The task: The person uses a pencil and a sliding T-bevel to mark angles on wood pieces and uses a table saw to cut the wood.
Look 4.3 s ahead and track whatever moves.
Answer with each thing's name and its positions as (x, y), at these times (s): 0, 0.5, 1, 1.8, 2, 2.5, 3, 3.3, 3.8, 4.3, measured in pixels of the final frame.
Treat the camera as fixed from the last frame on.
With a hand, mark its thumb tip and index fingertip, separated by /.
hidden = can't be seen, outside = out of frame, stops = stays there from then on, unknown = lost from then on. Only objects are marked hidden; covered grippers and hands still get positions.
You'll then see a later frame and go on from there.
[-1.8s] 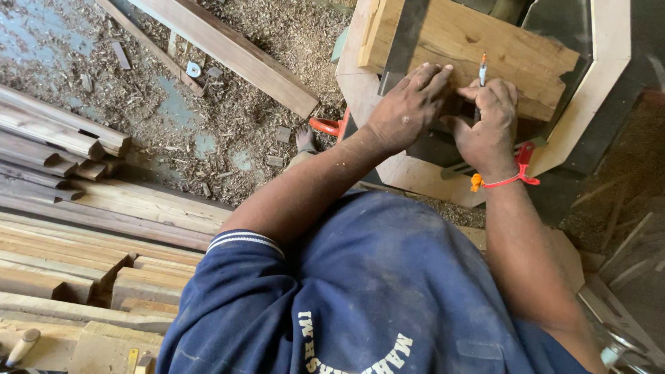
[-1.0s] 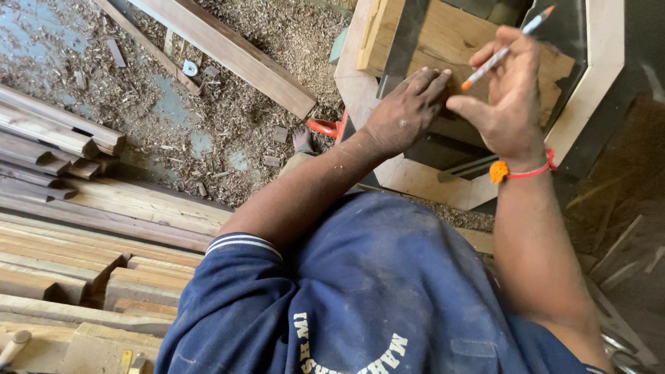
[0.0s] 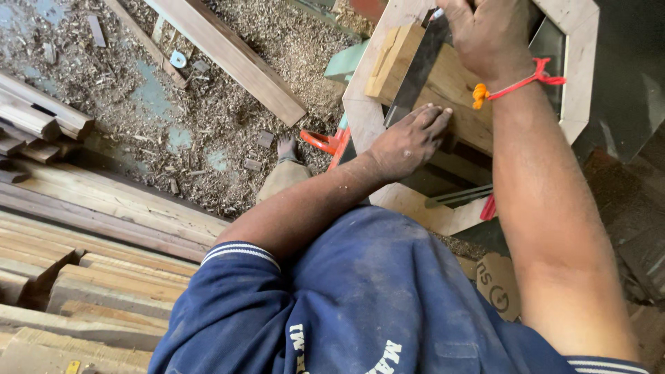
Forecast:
white and orange pen: (439, 14) (410, 112) (567, 182) (574, 299) (543, 303) (514, 306) (518, 295) (522, 282) (554, 262) (550, 227)
dark metal try square: (416, 73) (434, 41) (470, 83) (528, 278) (507, 287) (486, 286) (487, 275) (485, 268) (549, 230) (492, 142)
thick wooden block: (457, 91) (457, 91) (457, 91) (465, 105) (468, 79) (517, 56) (459, 49) (428, 68) (516, 112) (478, 96)
left hand: (431, 152)/(436, 134) (430, 151)/(442, 132) (481, 181)/(496, 147) (432, 151)/(497, 88) (443, 105)/(488, 50) (495, 75)/(532, 21) (473, 65)/(452, 64) (440, 87)/(419, 89) (484, 185)/(542, 131) (519, 92)/(554, 77)
right hand: outside/(456, 16) (397, 112)/(401, 111) (537, 185)/(567, 159) (532, 280)/(545, 289) (505, 289)/(516, 292) (484, 292)/(492, 297) (485, 279)/(493, 287) (481, 267)/(499, 270) (531, 250)/(533, 251) (543, 217)/(551, 205)

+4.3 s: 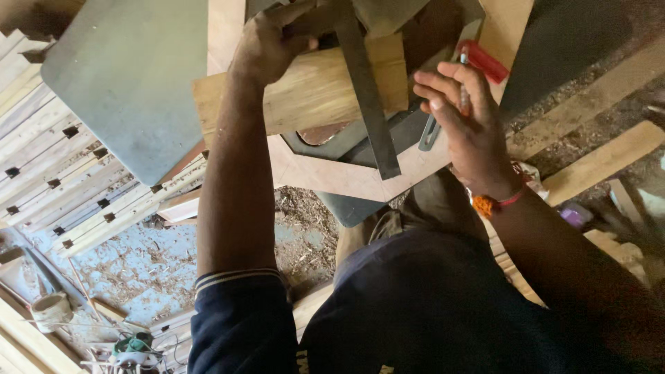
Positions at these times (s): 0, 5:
white and orange pen: (463, 85) (469, 109)
right hand: (438, 96)/(441, 67) (449, 96)/(445, 103)

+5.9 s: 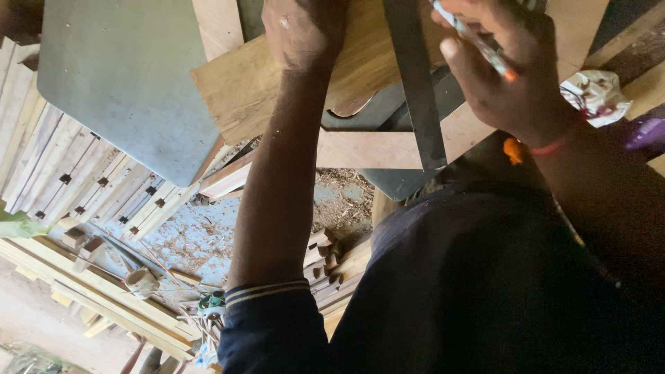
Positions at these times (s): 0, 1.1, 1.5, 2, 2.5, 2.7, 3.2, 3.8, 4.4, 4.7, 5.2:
white and orange pen: (470, 37) (477, 96) (480, 115) outside outside outside outside (377, 12) outside outside outside
dark metal try square: (414, 68) (408, 67) (410, 71) (606, 8) outside outside (586, 74) stops
thick wooden block: (335, 60) (335, 60) (335, 60) (335, 60) (322, 58) (318, 63) (321, 71) (293, 80) (294, 61) (300, 69) (310, 81)
left hand: outside outside outside (395, 54)/outside (366, 96)/outside (364, 99)/outside (354, 100)/(305, 76) (347, 148)/(319, 149) (328, 91)/(323, 62) (342, 82)/(347, 65) (349, 119)/(342, 104)

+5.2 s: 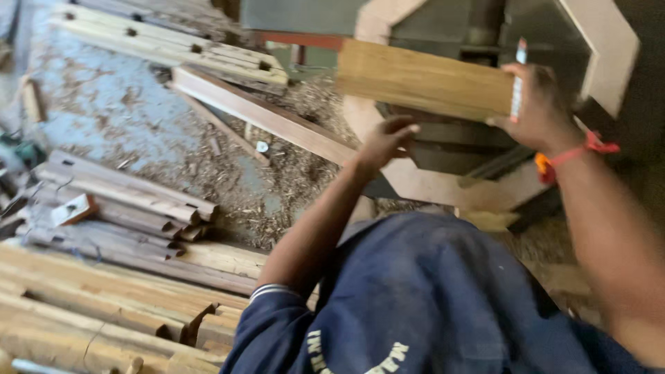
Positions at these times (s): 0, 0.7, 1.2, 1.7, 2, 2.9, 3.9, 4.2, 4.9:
white and orange pen: (517, 81) (627, 191) (585, 179) (589, 177) (584, 181) (576, 156) (632, 45) (630, 45) (629, 55)
thick wooden block: (428, 81) (460, 82) (460, 82) (460, 82) (460, 82) (460, 82) (440, 82) (441, 79) (437, 76)
red-handled sliding T-bevel: (525, 161) (525, 161) (559, 158) (567, 156) (560, 163) (474, 116) (524, 50) (520, 55) (545, 67)
left hand: (417, 128)/(416, 119) (402, 113)/(399, 107) (403, 121)/(401, 116) (403, 124)/(400, 119) (408, 127)/(405, 121) (492, 113)/(491, 116) (522, 17)/outside (523, 25)/outside (542, 34)/(573, 2)
right hand: (490, 124)/(508, 68) (620, 173)/(616, 160) (559, 179)/(587, 163) (572, 177)/(595, 160) (569, 178)/(584, 168) (542, 152)/(563, 144) (629, 35)/(615, 43) (621, 41)/(618, 45) (614, 51)/(617, 52)

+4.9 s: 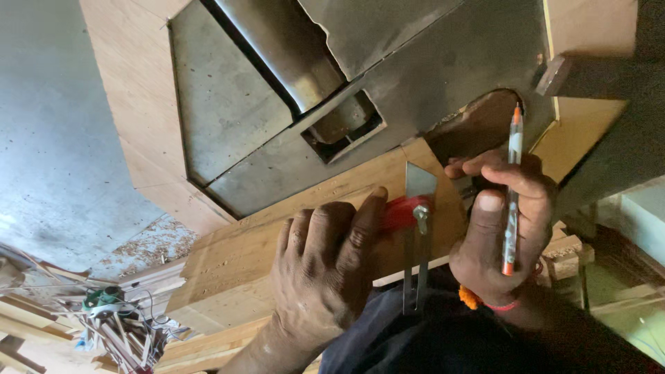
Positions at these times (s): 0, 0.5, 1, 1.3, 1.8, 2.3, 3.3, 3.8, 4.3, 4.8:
white and orange pen: (512, 189) (516, 192) (515, 192) (510, 194) (544, 215) outside (540, 355) (524, 336) (534, 329) (516, 287)
thick wooden block: (317, 241) (319, 245) (317, 245) (316, 245) (325, 231) (346, 206) (335, 214) (338, 214) (333, 228) (336, 234)
red-handled sliding T-bevel: (414, 220) (418, 222) (419, 222) (414, 222) (420, 216) (426, 221) (427, 213) (434, 211) (429, 217) (438, 215)
left hand: (376, 246)/(376, 188) (380, 248)/(379, 191) (382, 245)/(379, 192) (379, 247)/(375, 192) (383, 238)/(384, 199) (386, 232)/(392, 212) (396, 230)/(391, 201) (402, 226)/(396, 197) (403, 230)/(398, 195) (414, 236)/(400, 192)
right hand: (486, 196)/(492, 171) (488, 198)/(497, 172) (486, 196)/(493, 173) (483, 196)/(488, 173) (551, 245)/(527, 177) outside/(536, 330) (531, 346)/(515, 314) (503, 322)/(505, 300) (507, 318)/(513, 281) (492, 302)/(492, 262)

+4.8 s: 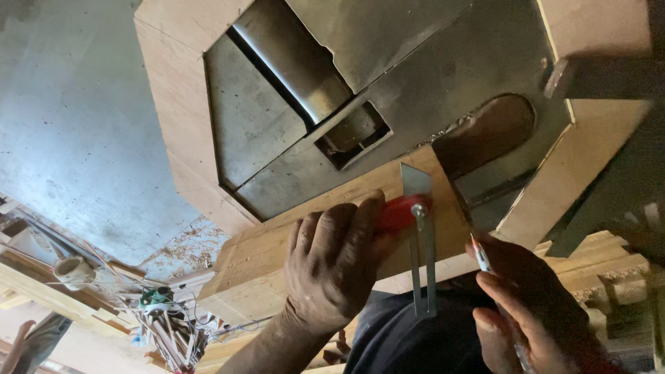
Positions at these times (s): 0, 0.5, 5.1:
white and orange pen: (499, 299) (497, 296) (473, 329)
thick wooden block: (335, 237) (335, 233) (320, 241)
left hand: (393, 239)/(375, 194) (394, 239)/(372, 195) (363, 197)/(363, 184)
right hand: (475, 314)/(475, 272) (473, 315)/(476, 271) (440, 313)/(442, 282)

